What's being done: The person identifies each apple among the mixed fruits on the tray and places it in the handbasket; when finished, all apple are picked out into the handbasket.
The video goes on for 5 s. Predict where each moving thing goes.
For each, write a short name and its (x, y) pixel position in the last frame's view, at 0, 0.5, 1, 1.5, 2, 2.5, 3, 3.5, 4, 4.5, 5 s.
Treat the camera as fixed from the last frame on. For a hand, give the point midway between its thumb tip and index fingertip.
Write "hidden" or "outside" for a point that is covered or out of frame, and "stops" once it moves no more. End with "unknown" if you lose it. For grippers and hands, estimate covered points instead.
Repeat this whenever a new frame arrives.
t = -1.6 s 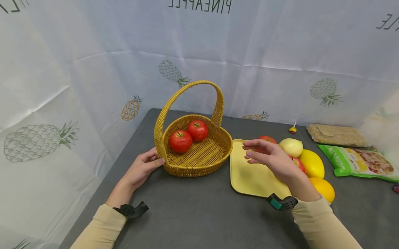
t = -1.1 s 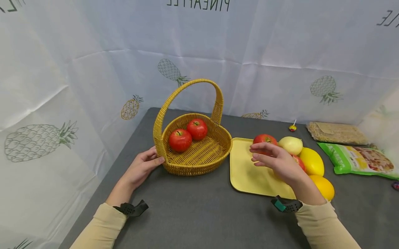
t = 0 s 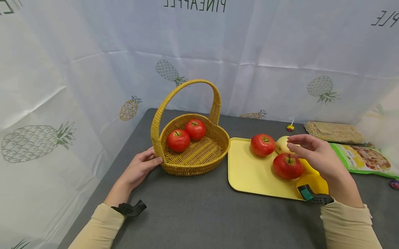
red apple with long stem: (287, 167) (287, 167) (286, 167) (276, 168) (270, 167) (263, 167) (255, 168) (248, 166) (244, 164) (246, 152) (244, 143)
right hand: (290, 143) (293, 154) (288, 160) (277, 164) (273, 161) (267, 165) (261, 164) (254, 162) (248, 161) (250, 149) (249, 142)

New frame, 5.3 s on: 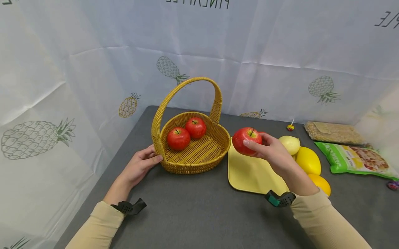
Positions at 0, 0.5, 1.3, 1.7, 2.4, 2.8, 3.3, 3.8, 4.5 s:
red apple with long stem: (247, 141) (246, 139) (233, 138) (227, 138) (220, 140) (216, 140) (211, 143) (208, 145) (203, 148)
right hand: (249, 139) (249, 135) (236, 133) (230, 133) (223, 136) (218, 138) (211, 140) (207, 142) (203, 145)

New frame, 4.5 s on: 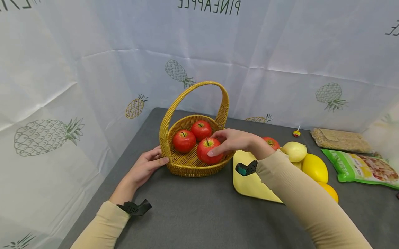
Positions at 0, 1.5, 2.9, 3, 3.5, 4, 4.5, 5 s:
red apple with long stem: (209, 151) (199, 157) (190, 157) stops
right hand: (209, 148) (198, 153) (193, 155) (194, 154) (201, 153) (210, 152) (227, 148) (242, 151)

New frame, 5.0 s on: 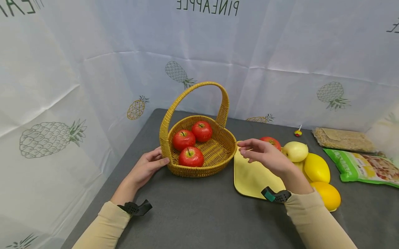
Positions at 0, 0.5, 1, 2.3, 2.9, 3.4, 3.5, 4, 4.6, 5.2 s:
red apple with short green stem: (271, 142) (271, 142) (271, 142) (268, 148) (267, 148) (265, 150) (264, 150) (258, 153) (255, 151) (253, 144)
right hand: (242, 151) (249, 153) (257, 148) (274, 142) (273, 143) (270, 146) (269, 146) (259, 150) (257, 147) (255, 141)

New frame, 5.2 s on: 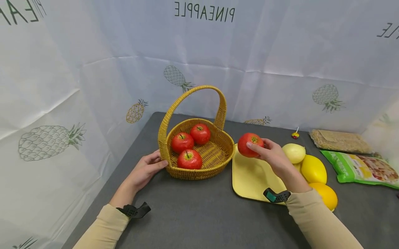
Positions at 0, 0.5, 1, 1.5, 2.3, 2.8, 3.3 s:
red apple with short green stem: (250, 145) (245, 141) (236, 138) (228, 141) (215, 150) (211, 154) (212, 156)
right hand: (253, 142) (247, 137) (237, 136) (230, 137) (215, 147) (210, 151) (208, 155)

